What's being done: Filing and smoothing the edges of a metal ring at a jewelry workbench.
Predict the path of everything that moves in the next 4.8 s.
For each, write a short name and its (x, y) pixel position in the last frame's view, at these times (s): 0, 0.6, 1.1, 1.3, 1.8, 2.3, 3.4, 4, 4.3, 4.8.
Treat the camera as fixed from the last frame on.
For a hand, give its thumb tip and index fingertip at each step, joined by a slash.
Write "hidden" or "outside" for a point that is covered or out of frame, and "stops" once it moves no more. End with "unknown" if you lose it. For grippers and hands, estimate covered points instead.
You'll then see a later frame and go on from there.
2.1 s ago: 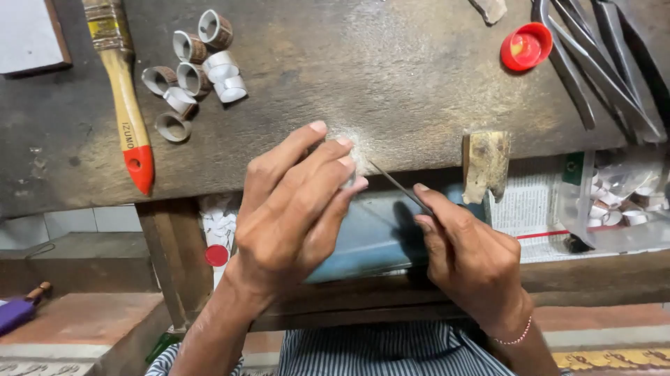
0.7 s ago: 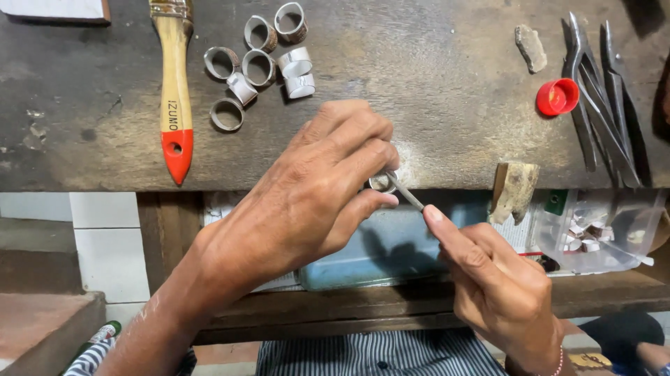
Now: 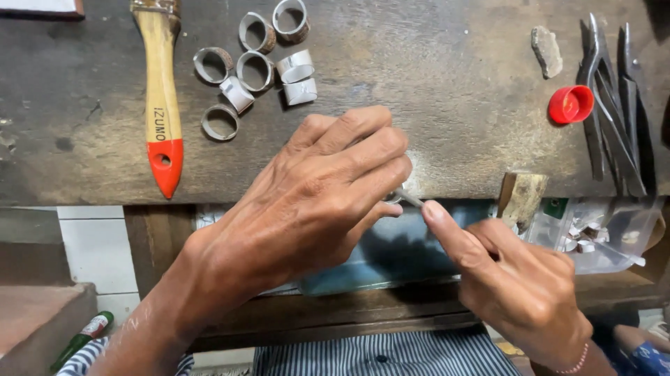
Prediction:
metal needle file: (411, 200) (412, 203) (414, 196) (410, 189) (414, 206) (407, 190) (413, 200) (411, 187) (408, 185) (413, 199)
left hand: (396, 204)/(389, 183) (396, 205)/(390, 183) (398, 203)/(393, 185) (396, 197)/(393, 182) (397, 200)/(392, 184) (401, 195)/(400, 178) (398, 195)/(396, 182) (407, 194)/(393, 176) (405, 193)/(393, 179) (405, 196)/(402, 176)
right hand: (485, 229)/(430, 210) (476, 237)/(436, 217) (479, 233)/(433, 208) (485, 221)/(427, 196) (477, 250)/(440, 224) (476, 225)/(423, 202) (490, 236)/(435, 215) (478, 217)/(431, 201) (453, 219)/(427, 193) (489, 234)/(436, 216)

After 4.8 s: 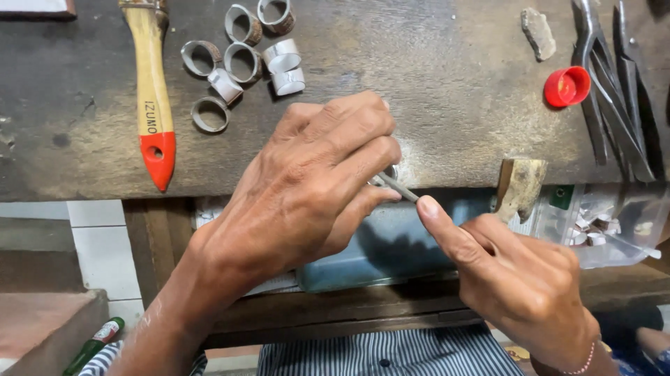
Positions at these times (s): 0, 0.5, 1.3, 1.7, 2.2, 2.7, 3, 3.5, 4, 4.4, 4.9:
metal needle file: (401, 189) (393, 175) (430, 177) (439, 187) (495, 228) (513, 211) (477, 238) (471, 236) (500, 221) (494, 223) (478, 233)
wide silver ring with patterned band: (383, 176) (384, 178) (401, 187) (464, 228) (477, 245) (504, 251) (501, 256) (487, 244) (488, 242) (493, 243) (477, 234)
left hand: (392, 186)/(386, 164) (383, 182)/(387, 166) (425, 207)/(406, 168) (464, 241)/(474, 215) (469, 259)/(483, 229) (500, 270)/(500, 257) (495, 273)/(500, 256) (482, 264)/(481, 216) (485, 266)/(482, 214) (487, 268)/(497, 231) (474, 255)/(478, 218)
right hand: (479, 222)/(425, 206) (464, 203)/(406, 183) (471, 231)/(455, 196) (469, 232)/(464, 203) (521, 264)/(519, 241) (536, 250)/(528, 233) (492, 262)/(498, 243) (487, 258)/(490, 242) (524, 247)/(506, 237) (518, 250)/(505, 239) (494, 256)/(495, 238)

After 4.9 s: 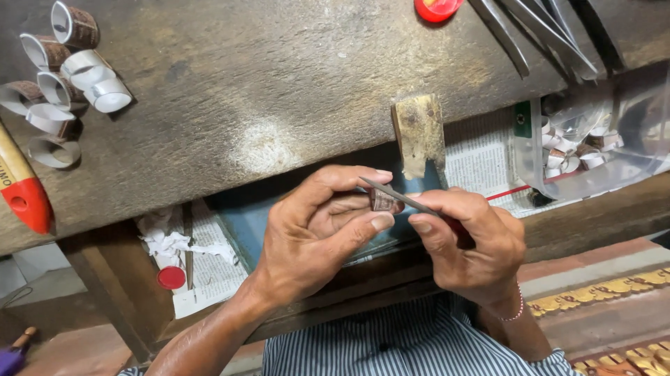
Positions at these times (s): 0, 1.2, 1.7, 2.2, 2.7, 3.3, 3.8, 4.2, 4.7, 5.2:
metal needle file: (400, 196) (398, 185) (398, 187) (402, 190) (398, 191) (459, 170) (418, 191) (426, 177) (410, 180) (421, 179)
wide silver ring with patterned band: (382, 201) (379, 197) (378, 197) (382, 197) (390, 203) (416, 191) (420, 208) (416, 191) (405, 185) (399, 180)
left hand: (384, 224)/(378, 182) (384, 224)/(372, 185) (381, 222)/(368, 183) (386, 224)/(378, 184) (386, 221)/(395, 188) (415, 208)/(416, 171) (411, 234)/(404, 173) (406, 212)/(405, 178) (402, 209)/(397, 171) (410, 207)/(396, 164)
right hand: (418, 218)/(423, 197) (421, 210)/(422, 195) (423, 211)/(423, 196) (418, 212)/(424, 194) (414, 210)/(419, 193) (474, 196)/(468, 179) (438, 208)/(436, 185) (434, 199)/(447, 179) (423, 198)/(436, 183) (443, 205)/(448, 184)

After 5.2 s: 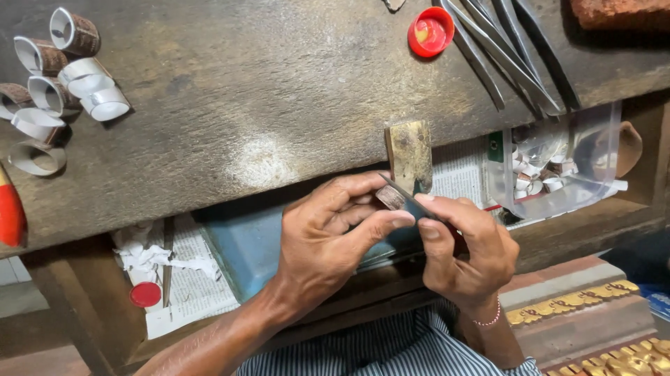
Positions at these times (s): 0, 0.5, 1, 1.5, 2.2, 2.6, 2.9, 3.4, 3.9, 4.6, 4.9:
metal needle file: (409, 197) (386, 183) (392, 188) (396, 196) (394, 204) (409, 206) (402, 204) (399, 209) (395, 191) (401, 194) (393, 205)
left hand: (400, 223)/(387, 183) (402, 229)/(395, 182) (396, 216)/(385, 197) (392, 210)/(397, 201) (387, 216)/(388, 194) (393, 217)/(393, 190) (395, 219)/(400, 193) (388, 213)/(393, 198) stops
right hand: (430, 222)/(434, 203) (426, 216)/(413, 197) (440, 217)/(418, 202) (435, 228)/(425, 207) (434, 235)/(420, 215) (447, 238)/(439, 217) (448, 232)/(430, 214) (457, 236)/(430, 223) (445, 229)/(428, 208) (460, 225)/(432, 214) (459, 229)/(423, 215)

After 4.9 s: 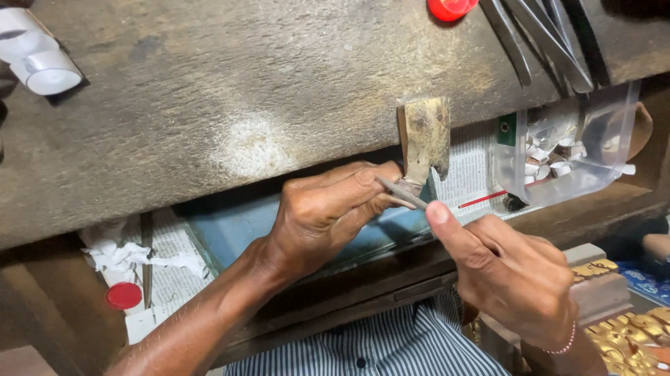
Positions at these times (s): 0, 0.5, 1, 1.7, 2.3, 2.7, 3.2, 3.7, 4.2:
metal needle file: (404, 194) (417, 200) (422, 197) (402, 189) (387, 174) (404, 186) (409, 192) stops
left hand: (399, 203)/(409, 192) (398, 202)/(401, 176) (401, 203)/(406, 184) (405, 206)/(412, 192) (397, 201)/(399, 171) (403, 206)/(413, 190) stops
right hand: (476, 221)/(440, 206) (483, 233)/(453, 217) (489, 230)/(460, 216) (475, 214)/(436, 204) (480, 207)/(424, 189) (482, 219)/(435, 202) (489, 218)/(442, 205) (495, 218)/(442, 204) (488, 222)/(442, 206)

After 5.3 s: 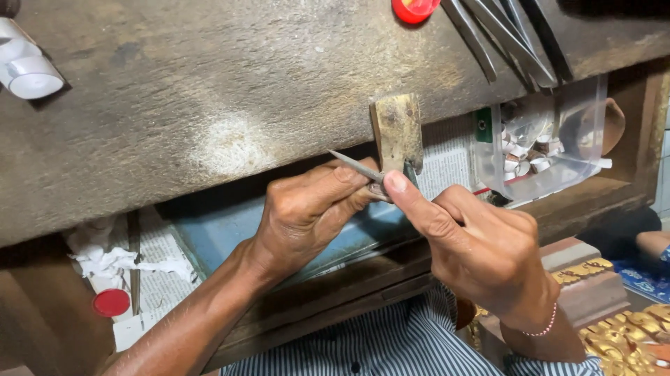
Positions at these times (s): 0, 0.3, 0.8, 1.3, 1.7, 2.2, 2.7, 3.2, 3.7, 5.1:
metal needle file: (361, 168) (398, 177) (391, 186) (403, 184) (393, 186) (400, 186) (363, 177) (374, 176) (392, 186) (396, 186)
left hand: (376, 196)/(382, 172) (381, 201)/(381, 179) (377, 198)/(383, 187) (382, 201)/(383, 174) (371, 195)/(378, 181) (371, 197)/(377, 174) (375, 196)/(382, 177) (381, 200)/(388, 183) (373, 194)/(380, 182) (371, 193)/(380, 182)
right hand: (440, 199)/(397, 180) (480, 202)/(433, 192) (472, 208)/(422, 198) (485, 205)/(440, 197) (475, 207)/(427, 195) (489, 205)/(436, 193) (464, 200)/(399, 186) (467, 198)/(409, 186) (474, 207)/(424, 196) (471, 202)/(429, 195)

